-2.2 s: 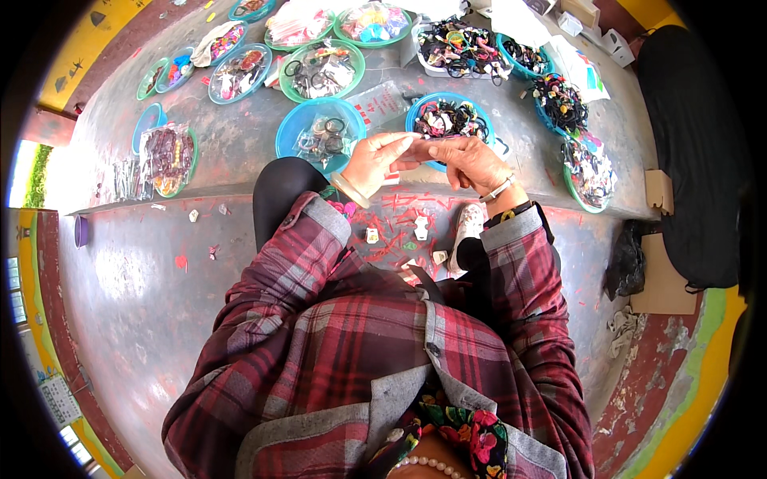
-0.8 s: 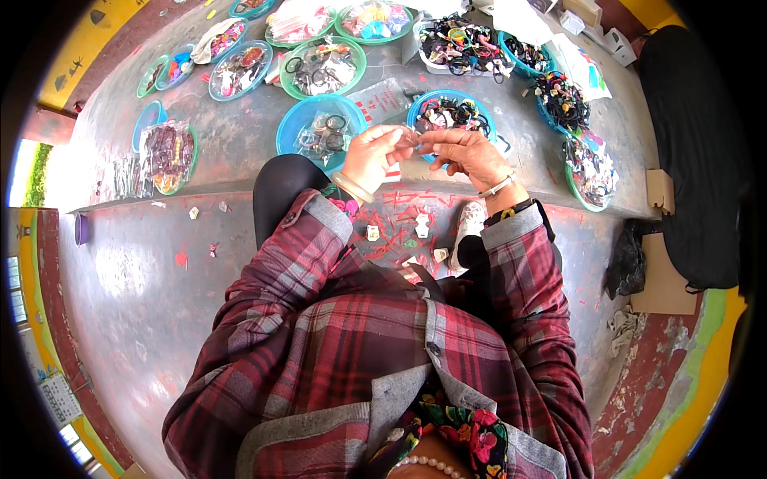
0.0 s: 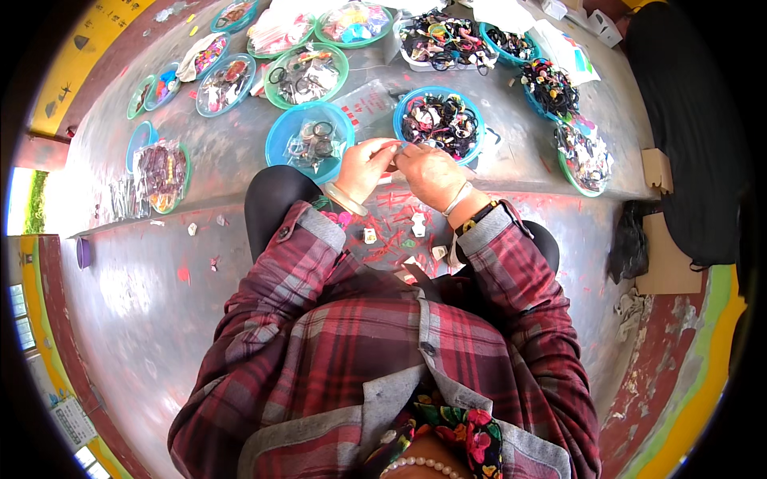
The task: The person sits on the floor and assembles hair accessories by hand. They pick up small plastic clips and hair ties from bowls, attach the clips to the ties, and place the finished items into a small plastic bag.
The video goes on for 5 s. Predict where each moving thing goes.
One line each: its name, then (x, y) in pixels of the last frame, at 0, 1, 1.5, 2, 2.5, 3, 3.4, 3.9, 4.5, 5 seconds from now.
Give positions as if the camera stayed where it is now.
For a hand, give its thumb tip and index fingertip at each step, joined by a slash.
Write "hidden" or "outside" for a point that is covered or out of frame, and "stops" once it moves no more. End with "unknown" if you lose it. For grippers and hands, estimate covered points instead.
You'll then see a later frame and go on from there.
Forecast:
small clear plastic bag: (394, 160) (353, 107) (368, 114) (375, 121) (387, 135) (391, 137) (393, 135) (392, 131) (386, 137) (385, 137)
hair tie with blue bead: hidden hidden (442, 110) (431, 89) (401, 117) (393, 128) (396, 131) (425, 94) (382, 125) (378, 126)
left hand: (394, 149)/(400, 143) (341, 104)/(347, 104) (356, 108)/(362, 109) (364, 113)/(369, 113) (381, 129)/(381, 127) (386, 129)/(393, 127) (387, 131)/(393, 133) (383, 134)/(385, 130) stops
right hand: (411, 169)/(402, 162) (437, 135)/(439, 136) (443, 103)/(444, 108) (441, 89)/(438, 86) (403, 117)/(402, 111) (407, 120)/(401, 120) (408, 126)/(404, 128) (423, 97)/(421, 92) (397, 123)/(389, 117) (396, 123)/(388, 119)

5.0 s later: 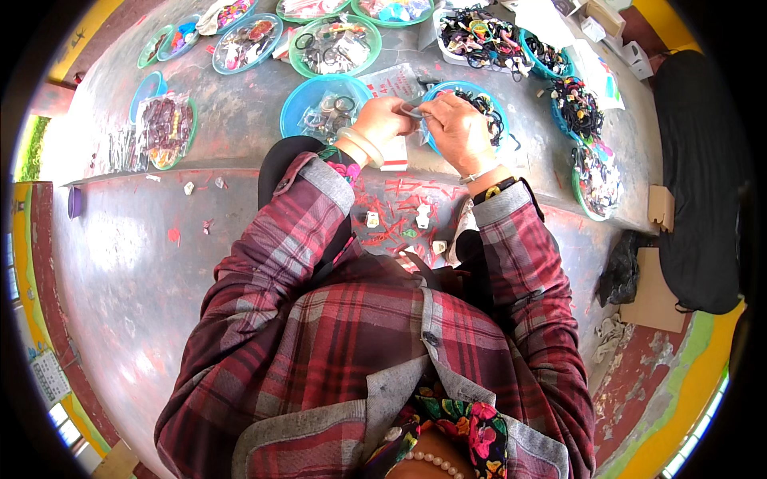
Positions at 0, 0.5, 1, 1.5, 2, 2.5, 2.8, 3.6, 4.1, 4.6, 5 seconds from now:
hair tie with blue bead: (413, 114) (414, 114) (416, 112) (417, 114) (419, 122) (421, 116) (422, 113) (428, 122) (424, 124) (421, 128) (420, 132)
left hand: (415, 124)/(417, 117) (418, 127)/(420, 115) (411, 117)/(415, 114) (412, 114)/(420, 110) (411, 119)/(427, 108) (419, 119)/(433, 114) (410, 102)/(422, 99) (418, 104)/(433, 100) (415, 103)/(430, 99) (421, 104)/(435, 101) (414, 102)/(429, 99)
right hand: (432, 115)/(425, 109) (431, 116)/(424, 108) (432, 115)/(426, 108) (433, 114)/(428, 110) (433, 126)/(424, 123) (427, 134)/(423, 127) (451, 106)/(452, 78) (435, 116)/(436, 114) (443, 106)/(441, 103) (423, 126)/(426, 124) (430, 113)/(430, 104)

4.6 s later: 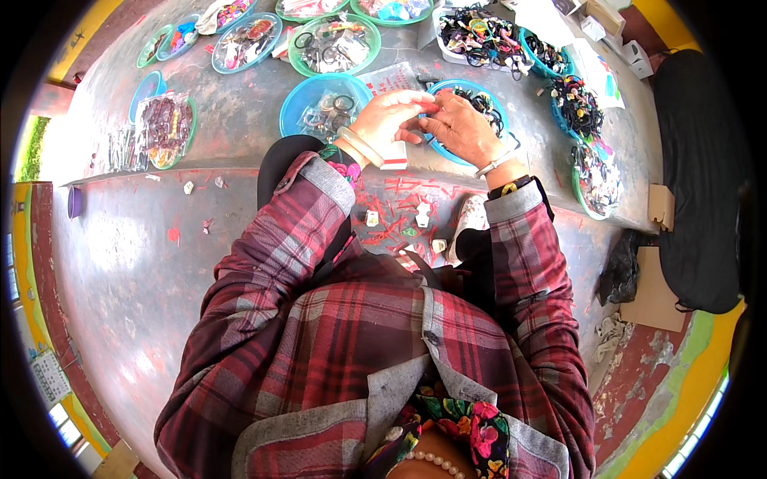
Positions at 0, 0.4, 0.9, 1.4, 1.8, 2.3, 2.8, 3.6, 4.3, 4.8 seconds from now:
small clear plastic bag: (422, 123) (419, 127) (417, 129) (417, 119) (424, 118) (430, 114) (435, 114) (420, 127) (419, 134) (420, 136)
hair tie with blue bead: (421, 127) (419, 130) (417, 134) (417, 123) (422, 122) (429, 118) (434, 119) hidden hidden hidden
left hand: (420, 103)/(435, 100) (413, 101)/(428, 98) (413, 103)/(430, 99) (402, 89)/(418, 83) (404, 92)/(415, 83) (410, 96)/(417, 93) (406, 92)/(421, 94) (422, 121)/(429, 120) (423, 127)/(430, 125) (423, 128)/(430, 126)
right hand: (422, 124)/(425, 123) (429, 111)/(430, 102) (434, 102)/(435, 90) (434, 111)/(438, 108) (437, 106)/(433, 109) (440, 102)/(435, 104) (445, 103)/(440, 108) (430, 114)/(432, 115) (429, 121)/(433, 122) (430, 122)/(434, 123)

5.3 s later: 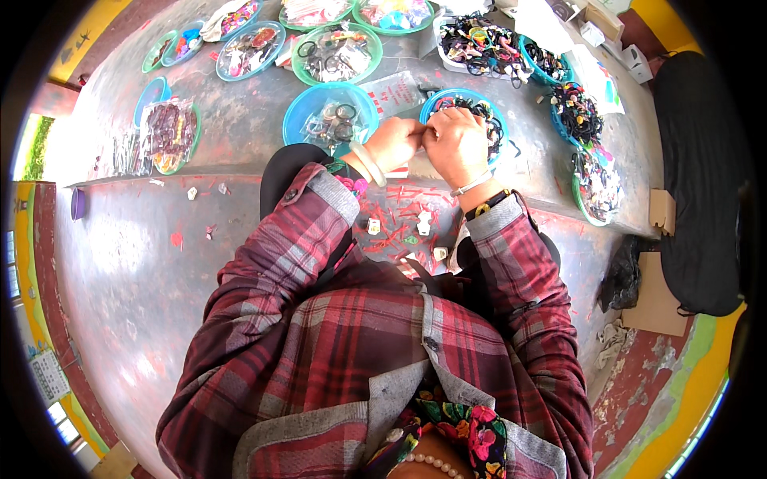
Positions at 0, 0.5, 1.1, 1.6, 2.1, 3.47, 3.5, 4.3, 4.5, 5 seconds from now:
small clear plastic bag: (422, 143) (423, 137) (418, 136) (387, 115) (393, 119) (420, 138) (419, 140) (435, 155) stops
hair tie with blue bead: hidden hidden (417, 139) (388, 120) (395, 125) (417, 143) (416, 145) (433, 160) stops
red adhesive backing strip: hidden (427, 124) (433, 121) (436, 140) (399, 197) hidden hidden hidden hidden hidden
left hand: (425, 136)/(430, 134) (422, 131)/(425, 131) (417, 117)/(429, 120) (375, 93)/(388, 95) (384, 102)/(396, 102) (404, 107)/(419, 111) (406, 109)/(422, 113) (430, 137)/(436, 140) (427, 132)/(434, 137) (421, 131)/(435, 134)
right hand: (431, 128)/(434, 130) (436, 128)/(434, 124) (448, 120)/(448, 118) (451, 139)/(451, 138) (411, 216)/(411, 214) (443, 153)/(445, 144) (446, 148)/(449, 137) (453, 143)/(451, 137) stops

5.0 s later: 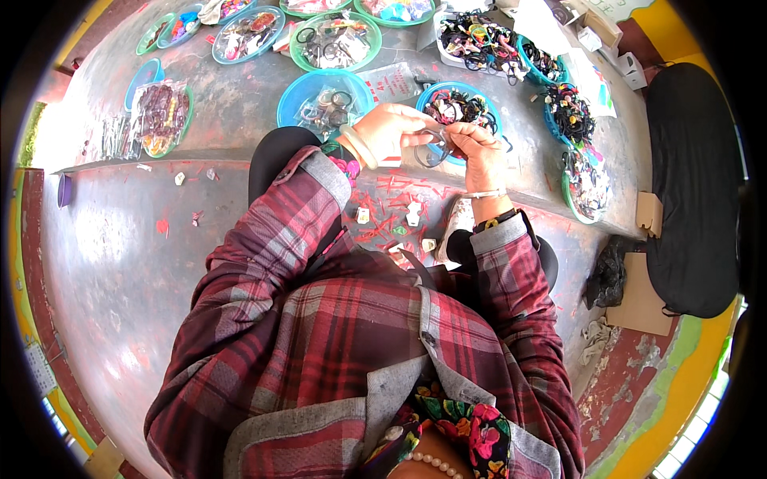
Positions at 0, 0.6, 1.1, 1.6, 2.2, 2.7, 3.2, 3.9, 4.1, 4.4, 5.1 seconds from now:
small clear plastic bag: (433, 147) (432, 142) (432, 144) (435, 141) (438, 137) (436, 151) (430, 155) (333, 105) stops
hair tie with blue bead: (430, 152) (430, 147) (430, 148) (433, 145) (435, 142) (435, 156) (431, 160) (333, 106) (340, 115) stops
stack of red-edged plastic bags: (389, 159) (389, 159) (389, 159) (389, 159) (389, 159) (389, 159) (389, 159) (389, 159) (389, 159) (389, 159) (412, 141)
left hand: (420, 119)/(433, 123) (425, 118)/(430, 124) (429, 127)/(433, 130) (428, 117)/(435, 124) (426, 114)/(433, 122) (433, 131)/(436, 135) (417, 133)/(418, 137) (312, 106)/(314, 106) (333, 127)/(337, 129) (371, 156)/(367, 158) (383, 158)/(384, 157)
right hand: (455, 132)/(452, 127) (454, 131)/(449, 122) (441, 134)/(441, 127) (451, 132)/(452, 125) (475, 116)/(465, 119) (444, 130)/(443, 128) (440, 136)/(437, 135) (443, 134)/(435, 139) (449, 132)/(440, 136) (458, 125)/(447, 128) (453, 129)/(441, 133)

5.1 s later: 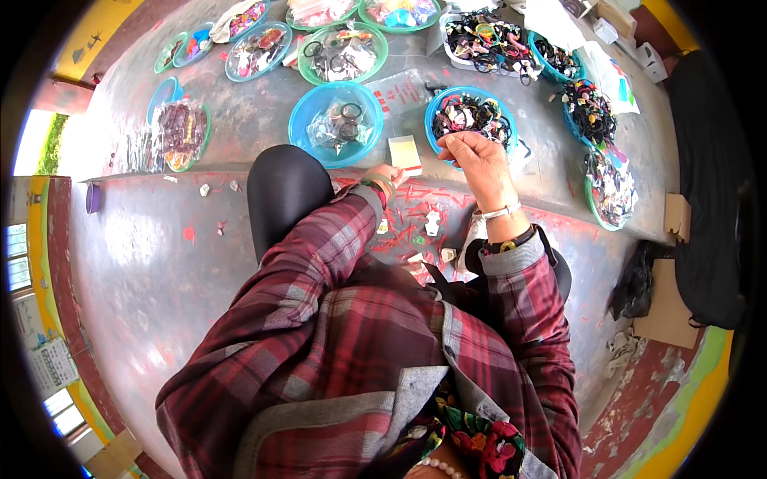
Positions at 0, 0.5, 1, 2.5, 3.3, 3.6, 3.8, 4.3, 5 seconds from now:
stack of red-edged plastic bags: (405, 156) (428, 177) (376, 219) (352, 211) (367, 222) (367, 231) (370, 231) (378, 229) (386, 151)
small clear plastic bag: hidden hidden hidden hidden (423, 178) (426, 184) (427, 183) (454, 148) (465, 142)
left hand: (398, 168)/(399, 167) (414, 161)/(417, 157) (417, 165)/(431, 158) (420, 174)/(434, 165) (425, 192)/(441, 173) (426, 197)/(440, 178) (426, 197)/(439, 177) (413, 203)/(425, 185) (389, 158)/(380, 150)
right hand: (451, 139)/(441, 144) (458, 127)/(458, 121) (429, 149)/(428, 140) (429, 157)/(427, 149) (434, 154)/(437, 151) (428, 173)/(434, 170) (431, 170)/(430, 167) (461, 142)/(463, 143) (461, 140)/(454, 140)

